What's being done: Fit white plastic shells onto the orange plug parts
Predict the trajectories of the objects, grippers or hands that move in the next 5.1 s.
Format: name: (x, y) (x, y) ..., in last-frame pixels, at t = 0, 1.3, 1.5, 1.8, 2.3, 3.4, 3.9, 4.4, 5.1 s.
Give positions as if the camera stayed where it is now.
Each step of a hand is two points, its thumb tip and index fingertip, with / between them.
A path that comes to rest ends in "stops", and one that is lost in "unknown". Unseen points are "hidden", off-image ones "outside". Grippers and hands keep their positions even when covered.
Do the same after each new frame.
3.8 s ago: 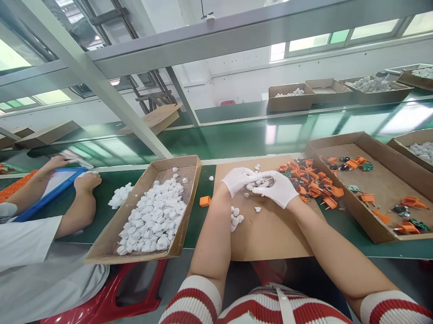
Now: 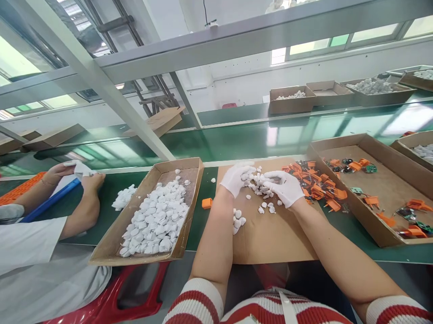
left hand: (254, 169)/(255, 165) (268, 178)/(270, 175) (263, 187)/(275, 168) (261, 180)/(267, 166) (270, 175)/(263, 184) (267, 173)/(261, 181) (268, 168)/(264, 177) (267, 168)/(263, 178) (256, 163)/(256, 170)
right hand: (262, 182)/(264, 177) (263, 179)/(261, 176) (267, 178)/(258, 177) (266, 177)/(263, 168) (268, 177)/(267, 165) (260, 182)/(259, 175) (264, 178)/(263, 180) stops

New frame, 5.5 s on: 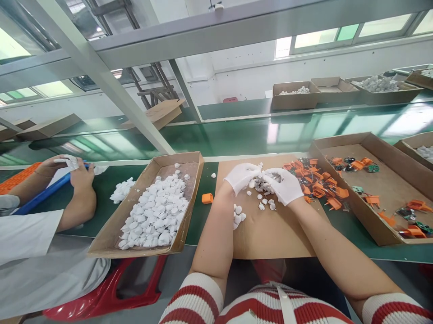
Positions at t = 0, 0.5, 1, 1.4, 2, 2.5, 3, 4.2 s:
left hand: (263, 172)/(263, 178) (261, 187)/(258, 191) (266, 182)/(265, 182) (258, 187)/(252, 191) (260, 181)/(248, 190) (255, 157)/(259, 164) (273, 172)/(272, 166) (268, 179)/(267, 170)
right hand: (264, 176)/(263, 175) (267, 185)/(262, 183) (266, 184)/(264, 179) (269, 185)/(262, 184) (267, 182)/(263, 182) (267, 186)/(263, 178) (263, 182)/(265, 175) (276, 170)/(275, 169)

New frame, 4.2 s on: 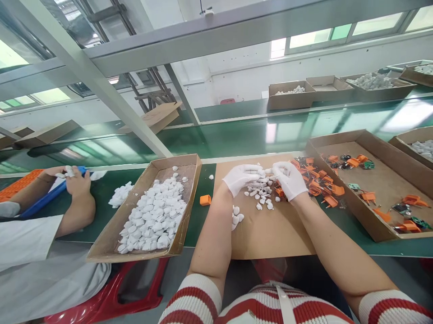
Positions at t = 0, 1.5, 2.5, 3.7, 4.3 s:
left hand: (264, 179)/(263, 170) (266, 170)/(265, 171) (267, 174)/(264, 177) (279, 171)/(276, 172) (255, 177)/(249, 170)
right hand: (273, 170)/(271, 169) (264, 173)/(264, 171) (268, 169)/(265, 168) unknown

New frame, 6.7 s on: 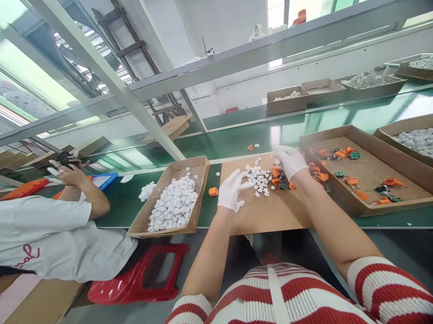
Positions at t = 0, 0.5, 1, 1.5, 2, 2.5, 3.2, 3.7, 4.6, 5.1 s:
orange plug part with circuit board: hidden (274, 180) (270, 164) (264, 167) (258, 161) (257, 161) (264, 165) (264, 165) (259, 166) (264, 168)
left hand: (242, 176)/(239, 169) (262, 175)/(262, 168) (270, 166)/(269, 162) (264, 165)/(261, 163) (254, 163)/(255, 158) (253, 161)/(255, 157) (262, 164)/(264, 160) (265, 167)/(264, 160) (263, 166)/(264, 164) (266, 166)/(268, 167)
right hand: (272, 150)/(270, 150) (273, 184)/(274, 183) (275, 158)/(273, 158) (273, 163)/(271, 162) (272, 158)/(272, 158) (270, 161)/(267, 160) (272, 164)/(267, 157) (269, 167)/(266, 156) (258, 179)/(259, 155) (266, 166)/(262, 162)

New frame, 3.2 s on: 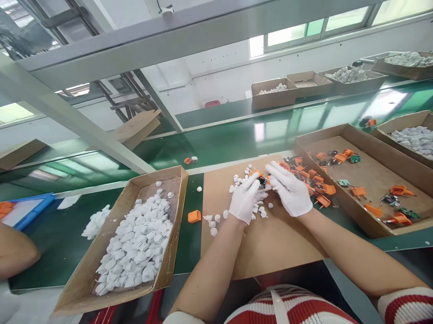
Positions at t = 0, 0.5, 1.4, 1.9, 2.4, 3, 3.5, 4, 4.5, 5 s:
orange plug part with circuit board: (261, 180) (262, 181) (256, 184) (262, 185) stops
left hand: (259, 180)/(260, 172) (264, 184)/(261, 173) (260, 183)/(261, 179) (266, 185)/(267, 183) (258, 180)/(263, 182) (266, 190)/(270, 189) (263, 186)/(267, 186) (267, 189)/(273, 191) (267, 190)/(268, 187) (268, 195)/(269, 190)
right hand: (272, 180)/(265, 169) (269, 184)/(263, 169) (257, 206)/(254, 169) (265, 184)/(258, 176) (260, 210)/(266, 167) (265, 187)/(257, 181) (269, 195)/(256, 177) (269, 192)/(262, 173) (266, 207)/(258, 176) (270, 193)/(259, 182)

